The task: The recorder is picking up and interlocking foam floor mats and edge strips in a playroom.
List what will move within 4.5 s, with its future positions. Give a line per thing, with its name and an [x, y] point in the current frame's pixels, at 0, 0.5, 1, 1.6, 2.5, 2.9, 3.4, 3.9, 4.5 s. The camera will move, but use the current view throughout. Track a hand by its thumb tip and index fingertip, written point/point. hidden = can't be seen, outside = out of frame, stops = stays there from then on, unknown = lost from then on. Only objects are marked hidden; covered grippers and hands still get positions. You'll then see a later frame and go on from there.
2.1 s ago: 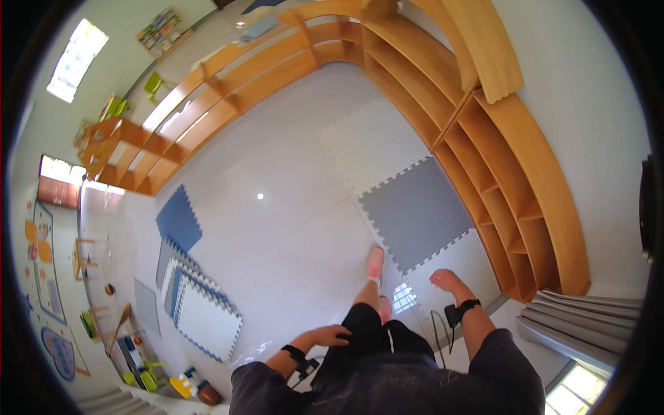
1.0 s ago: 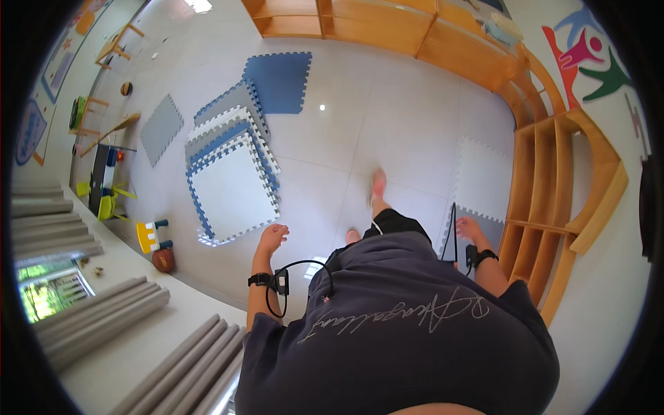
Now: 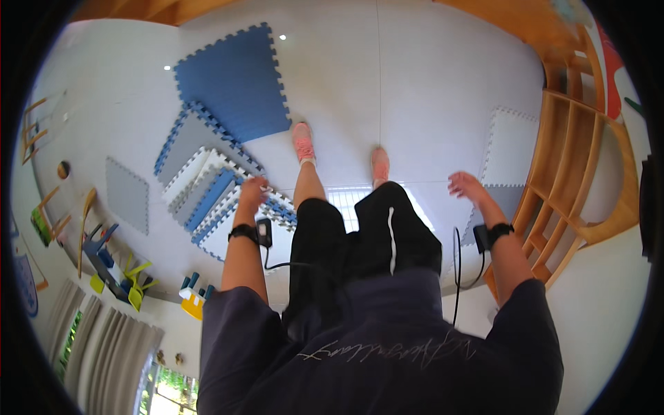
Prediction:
blue foam mat: [234, 83] [234, 83] [241, 91] [228, 73] [386, 115] [464, 100] [507, 104] [522, 96] [510, 79]
left hand: [264, 175]/[264, 177] [276, 122]/[275, 133] [274, 120]/[280, 127] [250, 122]/[255, 123] [389, 86]/[387, 66] [526, 95]/[525, 77] [509, 37]/[502, 35] [527, 38]/[521, 33] [504, 33]/[502, 28]
right hand: [452, 177]/[449, 176] [391, 212]/[386, 216] [401, 211]/[392, 221] [388, 210]/[376, 221] [405, 212]/[411, 203] [442, 206]/[434, 197] [491, 183]/[487, 180] [516, 151]/[512, 152] [504, 122]/[499, 127]

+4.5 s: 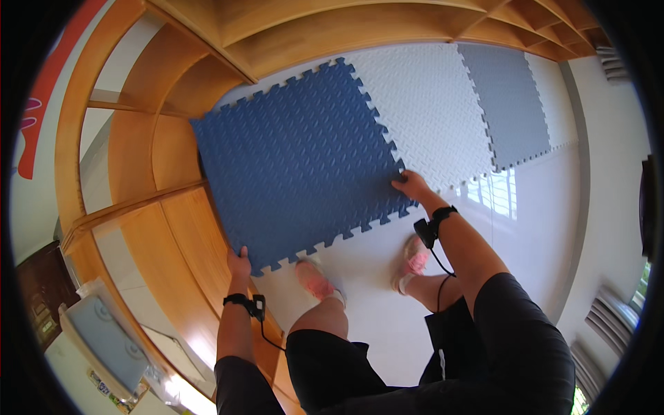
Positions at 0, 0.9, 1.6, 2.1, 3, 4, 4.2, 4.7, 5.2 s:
left hand: [247, 241]/[239, 240] [254, 235]/[240, 230] [305, 232]/[285, 208] [298, 243]/[282, 213] [305, 239]/[285, 210] [315, 236]/[304, 211] [317, 234]/[313, 213] [315, 230]/[327, 216] [313, 234]/[330, 217]
right hand: [395, 180]/[404, 176] [397, 198]/[404, 200] [387, 192]/[388, 176] [382, 194]/[382, 183] [377, 183]/[380, 163] [386, 178]/[393, 173] [380, 186]/[388, 181] [378, 193]/[389, 192] [381, 190]/[390, 186]

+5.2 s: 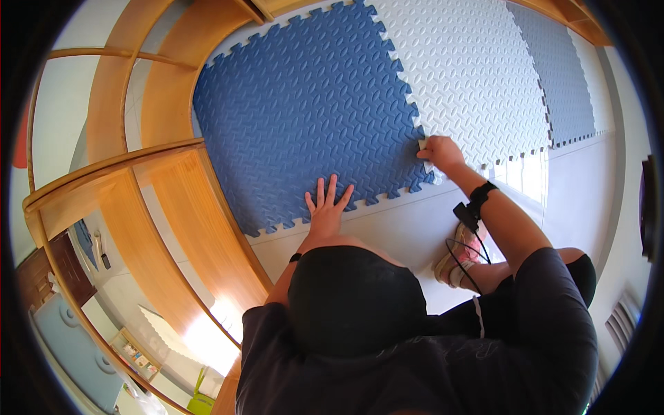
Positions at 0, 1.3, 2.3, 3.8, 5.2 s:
blue foam mat: [307, 122] [302, 101] [263, 210] stops
left hand: [331, 208]/[353, 185] [311, 182]/[295, 160] [311, 188]/[295, 166] [320, 244]/[316, 239] [606, 347]/[603, 344]
right hand: [419, 151]/[430, 147] [397, 119]/[408, 89] [351, 20]/outside [505, 148]/[496, 140] outside

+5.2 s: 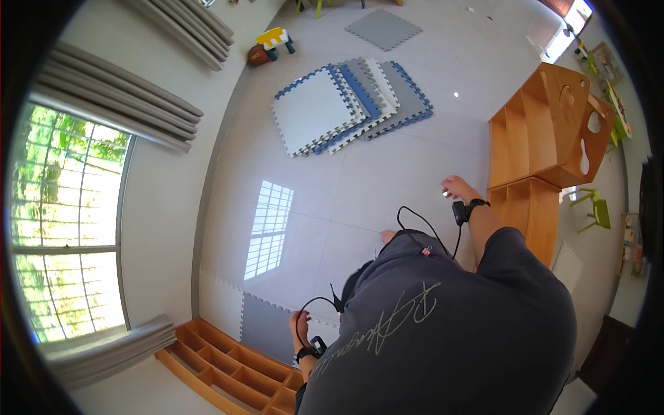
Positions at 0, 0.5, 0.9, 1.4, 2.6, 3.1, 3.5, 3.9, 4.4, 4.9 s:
left hand: [304, 308]/[307, 307] [263, 233]/[266, 233] [270, 142]/[271, 143] [352, 90]/[352, 92] [465, 26]/[464, 28] [480, 17]/[479, 18] [565, 52]/[564, 53] [581, 76]/[580, 77] [608, 137]/[607, 137] [615, 199]/[614, 199]
right hand: [444, 181]/[443, 183] [431, 164]/[431, 168] [438, 171]/[436, 174] [477, 150]/[473, 151] [511, 134]/[507, 134] [524, 111]/[519, 112] [511, 79]/[507, 80] [540, 86]/[536, 86] [572, 122]/[568, 121] [566, 152]/[564, 150]

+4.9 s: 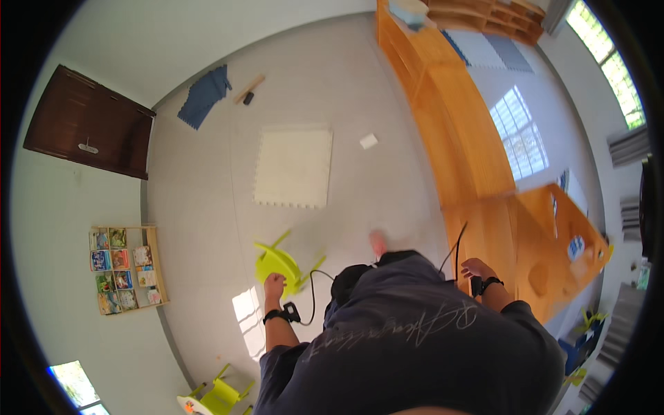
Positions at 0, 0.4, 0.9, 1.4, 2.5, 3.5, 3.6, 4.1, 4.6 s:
bunch of blue foam mats and edge strips: [204, 95] [204, 95] [204, 95] [204, 95] [204, 95] [204, 95] [214, 101] stops
left hand: [282, 272]/[284, 273] [263, 231]/[265, 231] [236, 123]/[238, 124] [229, 116]/[231, 117] [193, 79]/[193, 80] [229, 96]/[225, 99] [230, 90]/[229, 92] [215, 120]/[215, 125] [215, 117]/[218, 120]
right hand: [466, 260]/[464, 263] [434, 133]/[437, 135] [426, 110]/[428, 114] [330, 18]/[334, 20] [226, 39]/[227, 41] [224, 97]/[233, 83] [227, 96]/[234, 83] [230, 89]/[241, 82] [230, 89]/[242, 88]

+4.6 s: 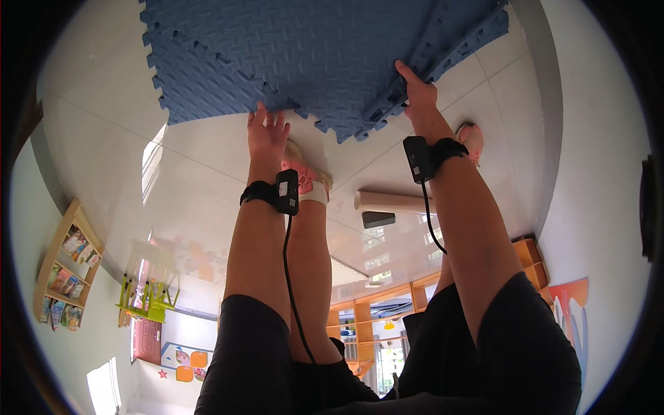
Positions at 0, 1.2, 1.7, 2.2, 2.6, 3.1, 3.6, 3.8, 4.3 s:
bunch of blue foam mats and edge strips: [311, 54] [265, 49] [293, 12] [260, 20] [217, 10] [235, 17] [271, 152] [246, 213] [188, 242]
white foam mat: [345, 273] [345, 273] [345, 273] [345, 273] [337, 244] [334, 270] [348, 365] [353, 408] outside
left hand: [260, 102]/[264, 102] [307, 150]/[292, 140] [340, 278]/[340, 272] [352, 242]/[362, 233] [348, 236]/[354, 221] [360, 258]/[356, 252] [386, 330]/[386, 325] [381, 349]/[381, 346] [384, 382]/[383, 378]
right hand: [397, 59]/[415, 78] [457, 54]/[453, 46] [423, 20]/[413, 21] [376, 97]/[383, 81] [298, 165]/[317, 147] [244, 211]/[259, 160] [223, 287]/[215, 262] [228, 302]/[222, 282] [179, 291]/[179, 278]

